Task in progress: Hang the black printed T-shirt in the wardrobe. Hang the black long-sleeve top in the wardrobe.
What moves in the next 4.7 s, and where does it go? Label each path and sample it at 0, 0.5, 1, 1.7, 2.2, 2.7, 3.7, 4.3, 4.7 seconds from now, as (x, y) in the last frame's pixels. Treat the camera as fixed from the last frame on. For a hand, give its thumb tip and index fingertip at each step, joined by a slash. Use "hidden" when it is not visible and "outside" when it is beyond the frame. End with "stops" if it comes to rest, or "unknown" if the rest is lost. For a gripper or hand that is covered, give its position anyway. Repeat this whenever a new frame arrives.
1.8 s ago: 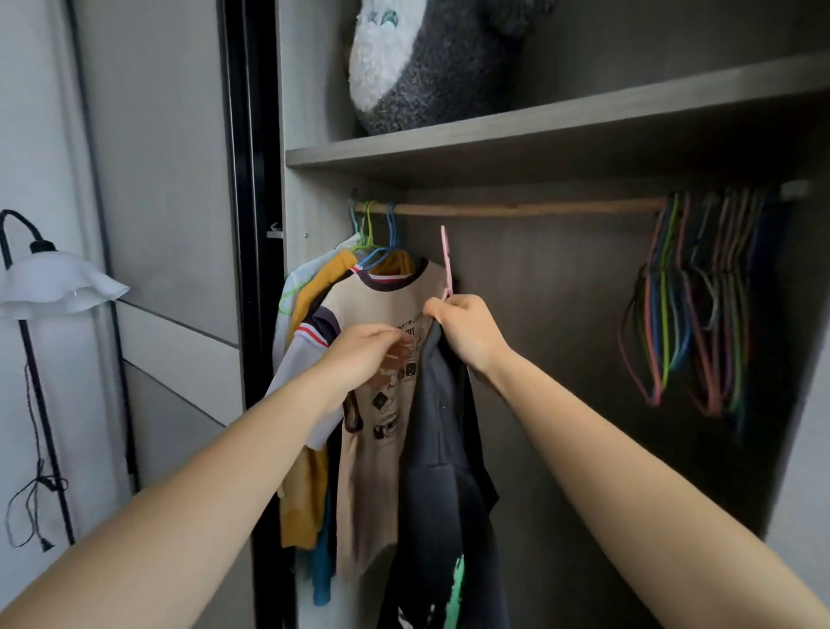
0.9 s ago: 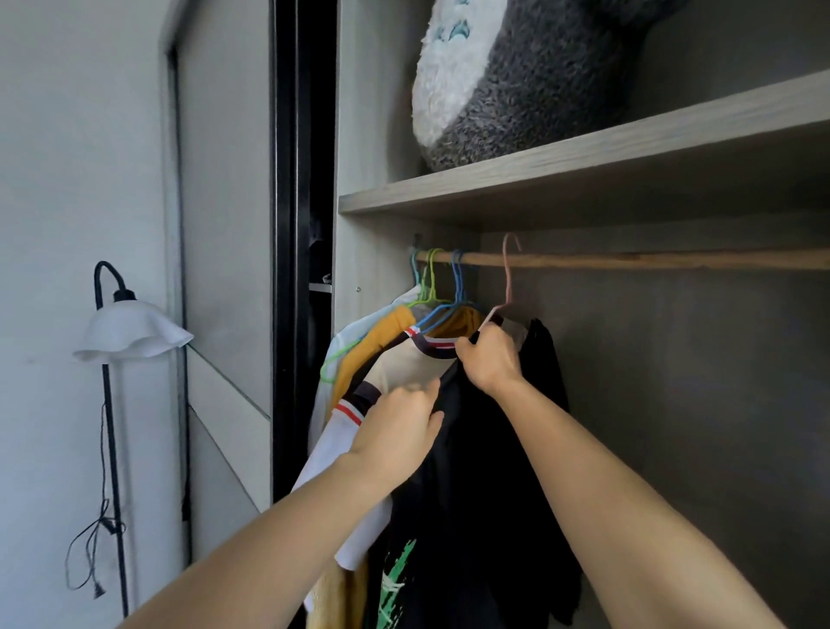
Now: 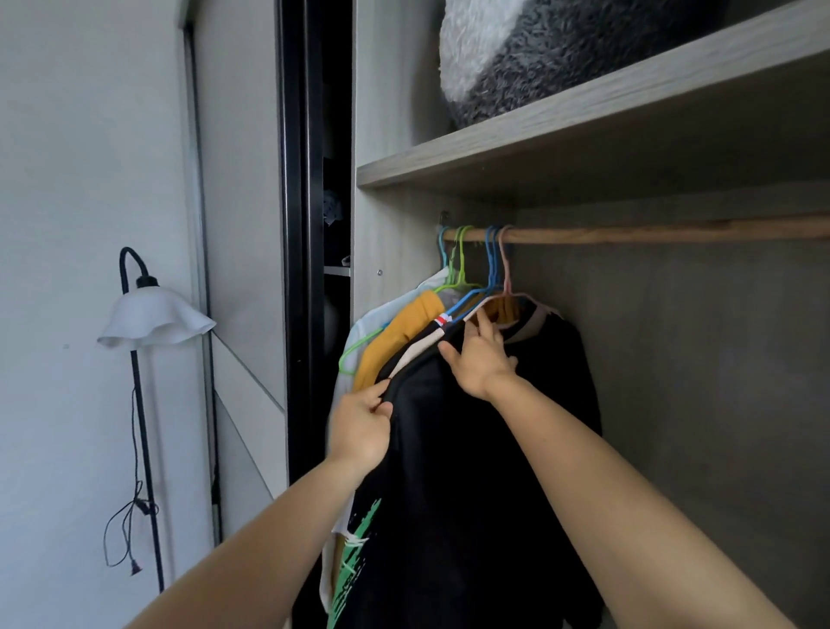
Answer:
black printed T-shirt: (467, 480) (477, 435) stops
left hand: (385, 400)/(385, 374) outside/(232, 598) unknown
right hand: (441, 342)/(469, 318) (312, 585)/(350, 523) outside outside outside outside unknown

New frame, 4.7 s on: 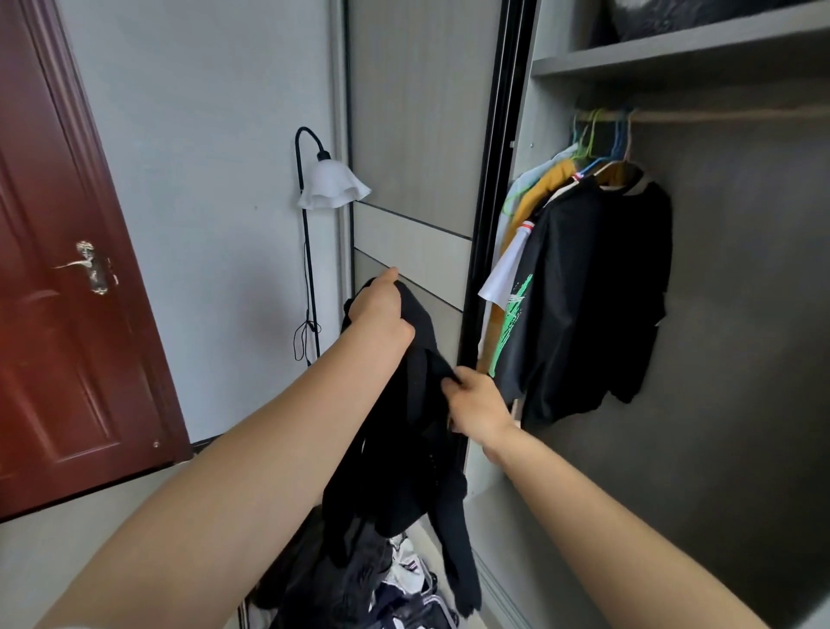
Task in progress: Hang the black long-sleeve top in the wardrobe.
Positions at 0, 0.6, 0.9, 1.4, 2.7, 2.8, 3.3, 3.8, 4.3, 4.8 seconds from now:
black long-sleeve top: (409, 434) (476, 394) (545, 404) (643, 349) (632, 327) (618, 335) (567, 371) (526, 378) (522, 366) (514, 378)
bright pink hanger: hidden hidden outside outside (826, 204) (788, 228) (727, 198) (589, 291) (568, 302) (557, 312)
left hand: (407, 268)/(398, 282) (463, 324)/(444, 339) (491, 325)/(487, 338) (622, 256)/(621, 265) (623, 267)/(612, 269) (604, 277)/(599, 276) (548, 291)/(547, 290) (482, 277)/(489, 277) (428, 282)/(427, 283) (403, 296)/(404, 297)
right hand: (447, 384)/(439, 394) (477, 280)/(471, 287) (541, 312)/(542, 309) (725, 302)/(716, 310) (780, 210)/(780, 234) (759, 220)/(755, 247) (679, 189)/(691, 200) (553, 295)/(564, 316) (538, 312)/(559, 323) (538, 324)/(567, 330)

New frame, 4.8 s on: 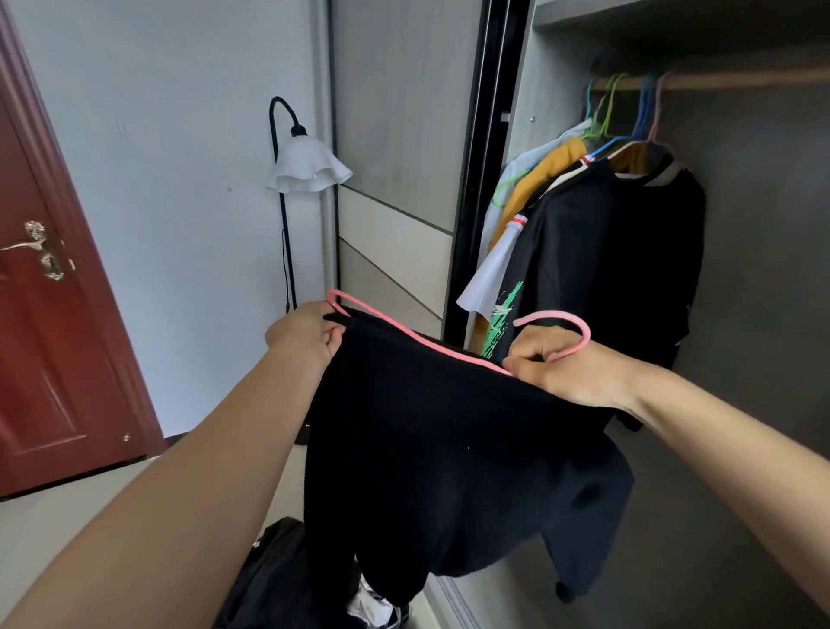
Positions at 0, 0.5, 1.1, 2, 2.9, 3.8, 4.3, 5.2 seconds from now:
black long-sleeve top: (447, 460) (442, 483) (484, 454) (502, 461) (468, 490) (544, 489) (745, 537) (698, 289)
bright pink hanger: (512, 370) (510, 385) (508, 347) (565, 320) (517, 335) (514, 328) (665, 321) (780, 123)
left hand: (334, 310)/(334, 312) (306, 320)/(299, 329) (393, 329)/(388, 337) (309, 361)/(328, 370) (456, 359)/(424, 366) (461, 337)/(423, 361) (596, 358)/(592, 352) (703, 217)/(720, 163)
right hand: (507, 363)/(546, 375) (505, 384)/(542, 396) (479, 348)/(515, 342) (543, 321)/(575, 329) (480, 297)/(520, 327) (541, 375)/(532, 368) (673, 352)/(696, 368) (727, 139)/(736, 148)

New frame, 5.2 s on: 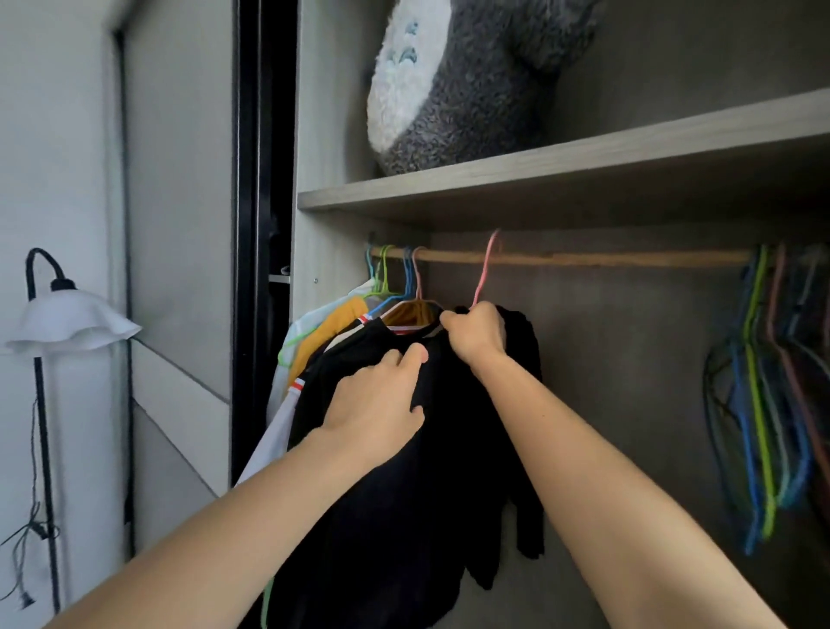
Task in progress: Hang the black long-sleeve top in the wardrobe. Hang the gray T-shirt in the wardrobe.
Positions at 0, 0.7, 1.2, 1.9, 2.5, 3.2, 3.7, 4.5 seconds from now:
black long-sleeve top: (428, 480) (430, 388) (413, 414) (405, 423) hidden hidden hidden hidden
bright pink hanger: (477, 301) (462, 304) (438, 303) stops
left hand: (426, 394)/(427, 342) (392, 357)/(398, 379) (366, 358)/(362, 351) (329, 425)/(336, 410) outside unknown
right hand: (446, 312)/(460, 316) (439, 311)/(455, 317) (437, 303)/(433, 309) (398, 336)/(429, 322) outside outside outside outside

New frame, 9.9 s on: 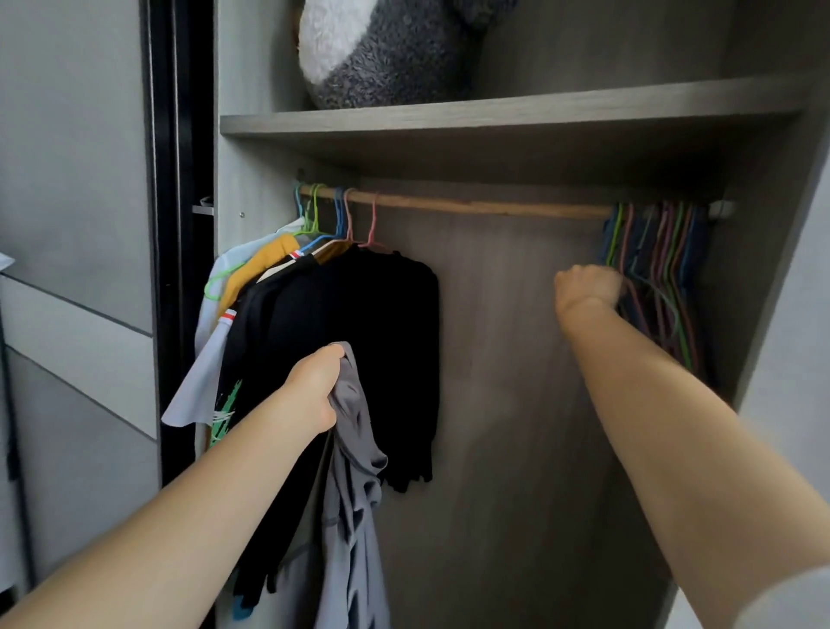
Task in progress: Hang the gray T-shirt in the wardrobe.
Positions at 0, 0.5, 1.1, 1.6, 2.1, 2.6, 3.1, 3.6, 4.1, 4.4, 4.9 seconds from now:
gray T-shirt: (353, 499) (315, 499) (286, 544) outside outside outside outside outside outside outside outside
blue hanger: (603, 259) (546, 265) (499, 369) (364, 429) (264, 471) (201, 489) (187, 548) (148, 525) (156, 505) (104, 468) (45, 451)
left hand: (345, 361)/(349, 365) (318, 372)/(315, 380) (287, 392)/(289, 406) (260, 425)/(267, 433) (153, 431)/(157, 450) (99, 404)/(96, 430) outside outside/(0, 518) (52, 553)/(3, 595) outside outside
right hand: (587, 280)/(577, 281) (545, 285)/(554, 294) (497, 320)/(494, 347) (380, 374)/(393, 401) (280, 424)/(314, 449) (235, 429)/(274, 456) (208, 528)/(243, 544) (180, 496)/(212, 514) (154, 495)/(178, 513) (295, 507)/(297, 499) (285, 479)/(275, 437)

